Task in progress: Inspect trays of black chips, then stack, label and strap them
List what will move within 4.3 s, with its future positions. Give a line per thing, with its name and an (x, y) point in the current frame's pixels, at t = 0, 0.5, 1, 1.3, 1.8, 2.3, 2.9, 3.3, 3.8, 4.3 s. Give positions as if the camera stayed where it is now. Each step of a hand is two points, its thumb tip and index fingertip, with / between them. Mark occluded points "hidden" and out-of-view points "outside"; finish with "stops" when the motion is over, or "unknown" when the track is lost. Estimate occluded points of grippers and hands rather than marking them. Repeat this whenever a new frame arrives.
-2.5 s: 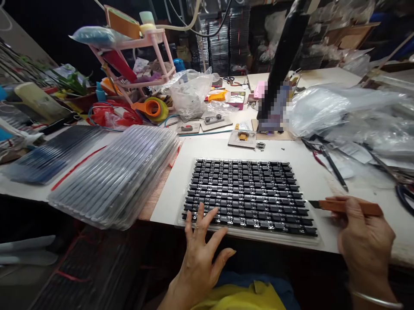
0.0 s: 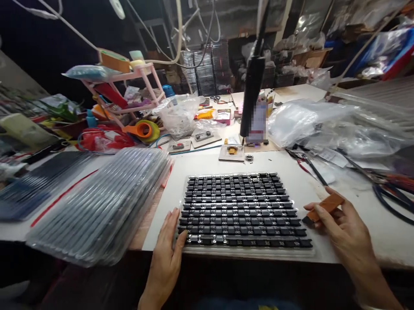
orange utility knife: (324, 208) (319, 204) (321, 207) (320, 206) (327, 208) (323, 203) (322, 201) (338, 204) (332, 209) (332, 210)
left hand: (184, 233)/(178, 211) (196, 242)/(185, 212) (179, 231)/(172, 209) (181, 229)/(175, 209) (183, 231)/(178, 209) (185, 228)/(180, 207) (201, 233)/(196, 207) (228, 249)/(215, 209) (255, 247)/(241, 207) (274, 248)/(267, 207)
right hand: (314, 203)/(324, 187) (304, 201)/(321, 185) (306, 202)/(322, 189) (304, 203)/(321, 190) (308, 202)/(335, 188) (313, 200)/(331, 186) (313, 200)/(328, 186) (330, 203)/(342, 186) (329, 209)/(333, 194) (327, 210)/(330, 196)

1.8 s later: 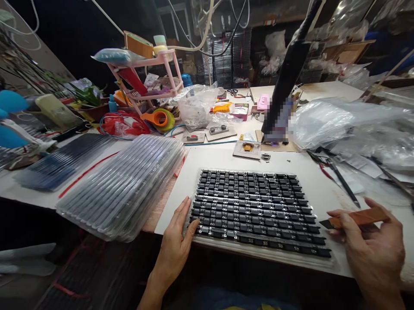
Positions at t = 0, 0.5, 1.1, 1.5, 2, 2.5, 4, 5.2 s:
tray of black chips: (255, 211) (255, 211) (255, 211) (255, 211) (255, 211) (255, 211) (248, 202) (254, 200)
orange utility knife: (354, 219) (350, 213) (349, 211) (368, 216) (360, 221) (360, 222) hidden (294, 155)
left hand: (195, 221)/(191, 198) (198, 218)/(193, 196) (212, 225)/(210, 199) (239, 244)/(229, 203) (267, 247)/(257, 205) (289, 251)/(286, 209) (200, 179)/(199, 169) (282, 201)/(275, 179)
right hand: (333, 210)/(366, 198) (339, 208)/(362, 196) (339, 209)/(357, 196) (359, 214)/(376, 198) (357, 220)/(362, 205) (354, 221)/(358, 207) (293, 171)/(298, 173) (289, 157)/(288, 142)

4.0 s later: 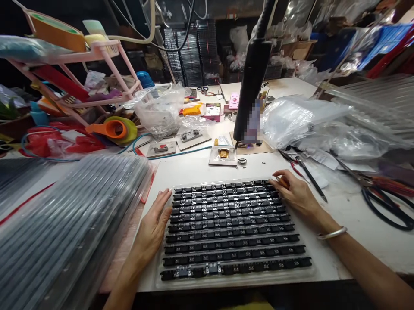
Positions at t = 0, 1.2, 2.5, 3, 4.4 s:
left hand: (171, 207)/(171, 191) (263, 217)/(254, 190) (267, 223)/(255, 190) (267, 221)/(254, 191) (266, 219)/(255, 192)
right hand: (270, 180)/(274, 179) (265, 169)/(262, 152) (265, 174)/(262, 155) (255, 164)/(255, 155) (260, 164)/(260, 162)

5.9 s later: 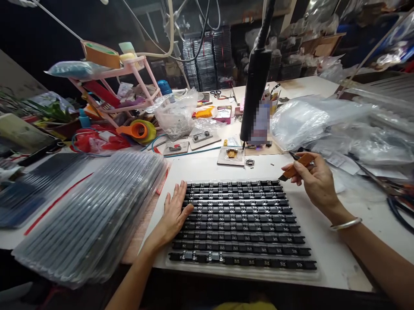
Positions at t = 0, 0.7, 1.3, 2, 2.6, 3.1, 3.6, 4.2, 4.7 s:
orange utility knife: (297, 166) (294, 168) (329, 219) (333, 229) (324, 223) (331, 228) stops
left hand: (192, 204)/(186, 182) (176, 197)/(174, 182) (172, 243)/(166, 216) (191, 268)/(170, 230) (191, 259)/(172, 226) (193, 260)/(176, 226) (189, 261)/(178, 232) (193, 278)/(190, 261) (213, 284)/(211, 262)
right hand: (294, 162)/(297, 157) (288, 166)/(296, 156) (315, 214)/(332, 200) (319, 223)/(335, 212) (315, 218)/(326, 210) (324, 222)/(332, 214) stops

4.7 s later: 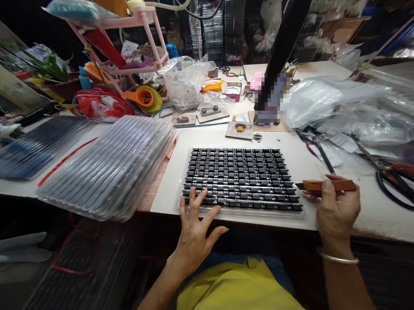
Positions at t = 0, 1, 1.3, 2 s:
orange utility knife: (325, 185) (336, 190) stops
left hand: (221, 224)/(220, 208) (239, 221)/(244, 209) (255, 222)/(261, 209) (255, 220)/(263, 212)
right hand: (323, 180)/(330, 176) (340, 186)/(337, 181) stops

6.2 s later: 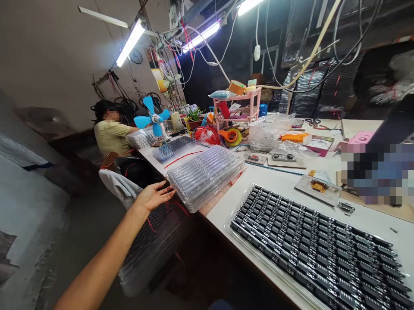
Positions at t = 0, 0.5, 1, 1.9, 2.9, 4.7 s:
tray of black chips: (307, 245) (307, 245) (307, 245) (307, 245) (299, 238) hidden
clear ribbed plastic tray lid: (206, 168) (205, 160) (297, 235) (289, 237) (289, 233) hidden
left hand: (166, 186)/(168, 181) (184, 162)/(179, 153) (229, 196)/(227, 180) (253, 197)/(254, 188) (248, 205)/(251, 193) unknown

